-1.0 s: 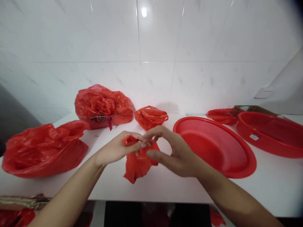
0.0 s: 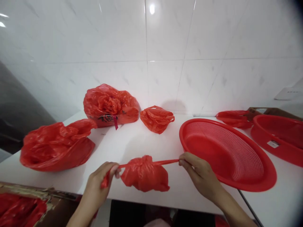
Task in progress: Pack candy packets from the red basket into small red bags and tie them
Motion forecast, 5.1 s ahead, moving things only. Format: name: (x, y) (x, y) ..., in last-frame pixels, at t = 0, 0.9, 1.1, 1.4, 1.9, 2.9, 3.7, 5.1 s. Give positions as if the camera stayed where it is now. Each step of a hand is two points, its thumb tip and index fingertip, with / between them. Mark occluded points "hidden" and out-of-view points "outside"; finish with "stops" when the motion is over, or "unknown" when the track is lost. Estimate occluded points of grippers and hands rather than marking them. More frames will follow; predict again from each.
small red plastic bag: (145, 175) (151, 170) (146, 165) (145, 166) (151, 170) (116, 137) stops
left hand: (121, 170)/(123, 175) (136, 155)/(135, 163) (127, 156)/(127, 163) (123, 158)/(124, 163) (148, 162)/(150, 161) (136, 162)/(137, 155) (142, 178)/(144, 174) (143, 178)/(146, 174)
right hand: (179, 162)/(180, 169) (166, 152)/(163, 155) (168, 154)/(166, 158) (168, 154)/(166, 158) (170, 153)/(168, 157) (168, 156)/(168, 156) (168, 156)/(167, 156) (162, 172)/(160, 172)

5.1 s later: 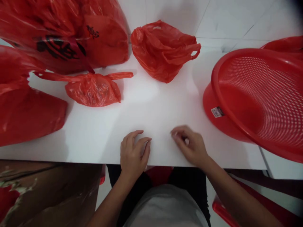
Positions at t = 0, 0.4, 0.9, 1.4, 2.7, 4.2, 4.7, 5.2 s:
red plastic stool: (160, 175) hidden hidden hidden (161, 180) hidden hidden (162, 183)
left hand: (147, 143)/(150, 139) (149, 146)/(151, 143) (148, 148)/(150, 145) (147, 150)/(150, 147) (162, 167)/(162, 164) unknown

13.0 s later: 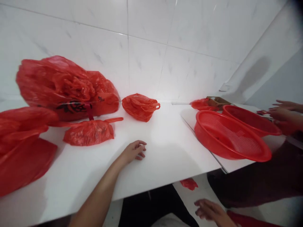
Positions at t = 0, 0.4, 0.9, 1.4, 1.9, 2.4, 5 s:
small red plastic bag: hidden hidden (148, 107) (150, 142) (149, 141) (156, 148) hidden
red perforated plastic basket: (231, 136) (231, 136) (231, 136) (231, 136) (231, 136) (231, 136) (199, 128)
left hand: (146, 146)/(146, 146) (143, 143)/(143, 141) (140, 141)/(140, 140) (145, 144)/(139, 135) (141, 141)/(138, 141) (151, 152)/(148, 154) unknown

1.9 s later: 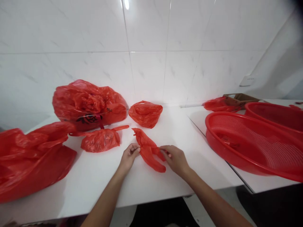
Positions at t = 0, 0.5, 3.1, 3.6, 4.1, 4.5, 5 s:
small red plastic bag: (149, 150) (154, 158) hidden hidden (184, 194) (190, 204) (185, 204)
red perforated plastic basket: (254, 144) (254, 144) (208, 136) stops
handful of red candy packets: hidden hidden (186, 131) (184, 133) (196, 135) (199, 133) (165, 170)
left hand: (141, 150)/(140, 150) (147, 163)/(146, 164) unknown

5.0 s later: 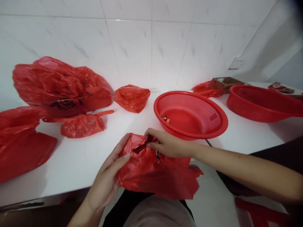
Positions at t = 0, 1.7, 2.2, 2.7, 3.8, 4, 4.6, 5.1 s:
small red plastic bag: (156, 172) (137, 161) (137, 156) (136, 159) (105, 146) (108, 149) (103, 163) (122, 162)
handful of red candy packets: (143, 147) (145, 158) (142, 160) (143, 159) hidden hidden hidden hidden
handful of small candy packets: (166, 119) (157, 114) (136, 146) (136, 146) hidden hidden hidden hidden
left hand: (130, 151)/(129, 135) (119, 165)/(115, 142) (118, 160)/(112, 135) (116, 159)/(110, 137) (50, 141)/(53, 128) (40, 125)/(47, 121) (99, 104)/(105, 81) (116, 114)/(125, 127)
right hand: (148, 148)/(144, 146) (156, 119)/(153, 122) (160, 110)/(156, 112) (170, 115)/(174, 124) (173, 89)/(170, 86) (176, 76)/(171, 74) (131, 76)/(127, 74) (128, 118)/(125, 116)

